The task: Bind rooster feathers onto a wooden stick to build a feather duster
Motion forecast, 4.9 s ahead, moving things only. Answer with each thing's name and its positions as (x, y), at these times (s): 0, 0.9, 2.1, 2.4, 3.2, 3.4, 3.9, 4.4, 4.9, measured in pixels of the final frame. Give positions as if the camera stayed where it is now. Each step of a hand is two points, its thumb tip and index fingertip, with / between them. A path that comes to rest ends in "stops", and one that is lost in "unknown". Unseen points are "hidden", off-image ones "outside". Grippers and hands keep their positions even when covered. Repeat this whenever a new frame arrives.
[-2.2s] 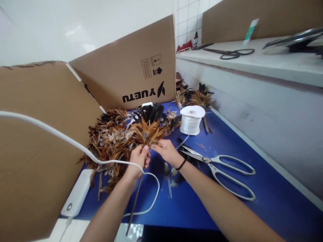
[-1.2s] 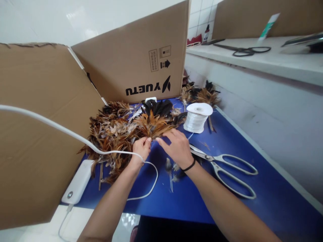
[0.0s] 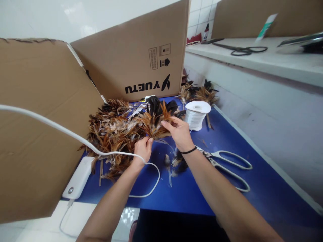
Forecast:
feather duster on wooden stick: (150, 126) (153, 125) (159, 126) (160, 125) (158, 125) (161, 127) (162, 127) (162, 127) (156, 124)
tuft of orange-brown feathers: (166, 114) (168, 127) (166, 129) (165, 128) (177, 127) (163, 131) (165, 130) (164, 130) hidden
left hand: (152, 138)/(151, 147) (154, 136)/(153, 145) (157, 138)/(157, 145) (157, 139)/(157, 146) (160, 136)/(156, 141) (163, 137)/(157, 142) (164, 137)/(160, 142) (164, 138)/(160, 142) (156, 135)/(156, 137)
right hand: (162, 122)/(162, 121) (165, 134)/(166, 134) (162, 137)/(163, 138) (163, 136)/(165, 140) (173, 134)/(174, 130) (159, 142)/(159, 139) (163, 137)/(162, 134) (164, 136)/(163, 136) (166, 137)/(168, 131)

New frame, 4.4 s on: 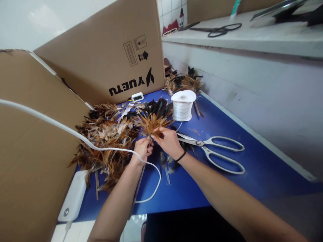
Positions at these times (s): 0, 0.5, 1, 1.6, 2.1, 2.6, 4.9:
feather duster on wooden stick: (150, 126) (144, 123) (139, 124) (143, 123) (148, 126) (153, 128) (157, 128)
white binding string: (179, 126) (179, 126) (146, 139) (148, 140) (175, 126) stops
small tuft of brown feathers: hidden hidden hidden hidden (121, 142) (124, 138) (155, 136)
left hand: (154, 137)/(152, 141) (146, 135)/(146, 137) (141, 135)/(139, 138) (143, 137)/(141, 140) unknown
right hand: (153, 135)/(152, 135) (156, 136)/(157, 128) (150, 139)/(151, 142) (153, 139)/(153, 143) (131, 142)/(127, 145) (129, 139)/(129, 141) (159, 132)/(155, 136)

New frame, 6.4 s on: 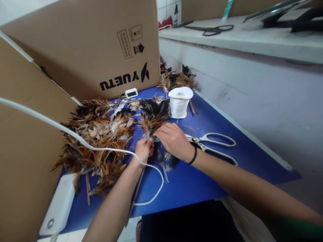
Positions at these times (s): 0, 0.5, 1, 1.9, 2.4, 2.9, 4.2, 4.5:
feather duster on wooden stick: (152, 124) (153, 125) (151, 120) (155, 125) (154, 121) (153, 121) (146, 122) (158, 124)
white binding string: (177, 121) (177, 121) (177, 121) (177, 121) (177, 121) (177, 121) (153, 141) hidden
small tuft of brown feathers: (155, 135) (154, 133) (146, 127) (157, 134) (152, 133) (148, 130) hidden hidden
left hand: (155, 137)/(152, 144) (156, 136)/(151, 144) (156, 137)/(152, 144) (157, 138)/(154, 145) (160, 142)/(156, 144) (159, 140)/(154, 145) (147, 136)/(142, 140) (153, 142)/(147, 148)
right hand: (158, 136)/(156, 136) (154, 141)/(153, 140) (147, 132)/(150, 132) (159, 143)/(153, 145) (157, 136)/(154, 139) (152, 137)/(151, 137) (156, 144)/(158, 148) unknown

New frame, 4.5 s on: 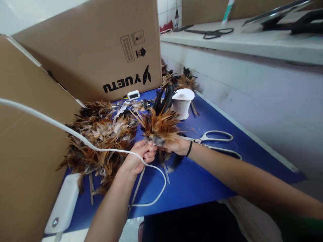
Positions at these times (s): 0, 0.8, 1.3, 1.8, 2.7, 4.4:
feather duster on wooden stick: (160, 125) (183, 137) (186, 142) (149, 124) (134, 119) (149, 123)
white binding string: hidden hidden (165, 136) (150, 117) (133, 137) (141, 136)
left hand: (155, 142)/(150, 148) (174, 154)/(169, 165) (177, 162)/(173, 166) (144, 143)/(144, 145) (129, 140)/(131, 140) (142, 139)/(144, 141)

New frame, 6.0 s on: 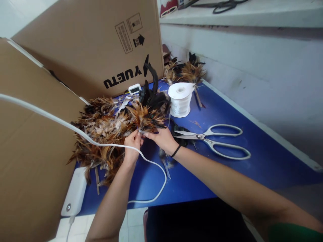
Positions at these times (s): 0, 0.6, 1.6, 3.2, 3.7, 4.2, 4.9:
feather duster on wooden stick: (147, 118) (141, 117) (145, 117) (141, 126) (142, 124) (147, 121) (147, 120)
white binding string: (141, 132) (141, 133) (146, 136) hidden (164, 128) (138, 141) (139, 139)
left hand: (141, 132)/(144, 134) (138, 131)/(141, 135) (140, 136)/(136, 139) (134, 139)/(132, 141) (135, 139)/(135, 139) (140, 143)/(142, 142) (139, 141)/(143, 143)
right hand: (146, 134)/(147, 130) (145, 136)/(147, 140) (149, 136)/(149, 137) (153, 137)/(151, 135) (164, 123)/(162, 120) (143, 138)/(138, 140) (143, 138)/(143, 136)

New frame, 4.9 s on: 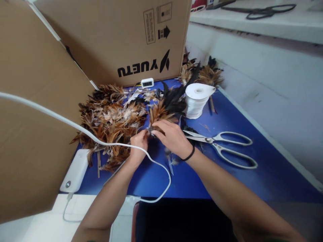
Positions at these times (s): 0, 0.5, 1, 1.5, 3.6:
feather duster on wooden stick: (161, 114) (160, 117) (186, 145) (157, 123) (156, 113)
white binding string: (150, 130) (155, 134) (160, 139) (146, 123) hidden
left hand: (148, 133)/(151, 135) (148, 132)/(147, 138) (163, 154)/(158, 162) (139, 127)/(141, 131) (147, 130)/(146, 131)

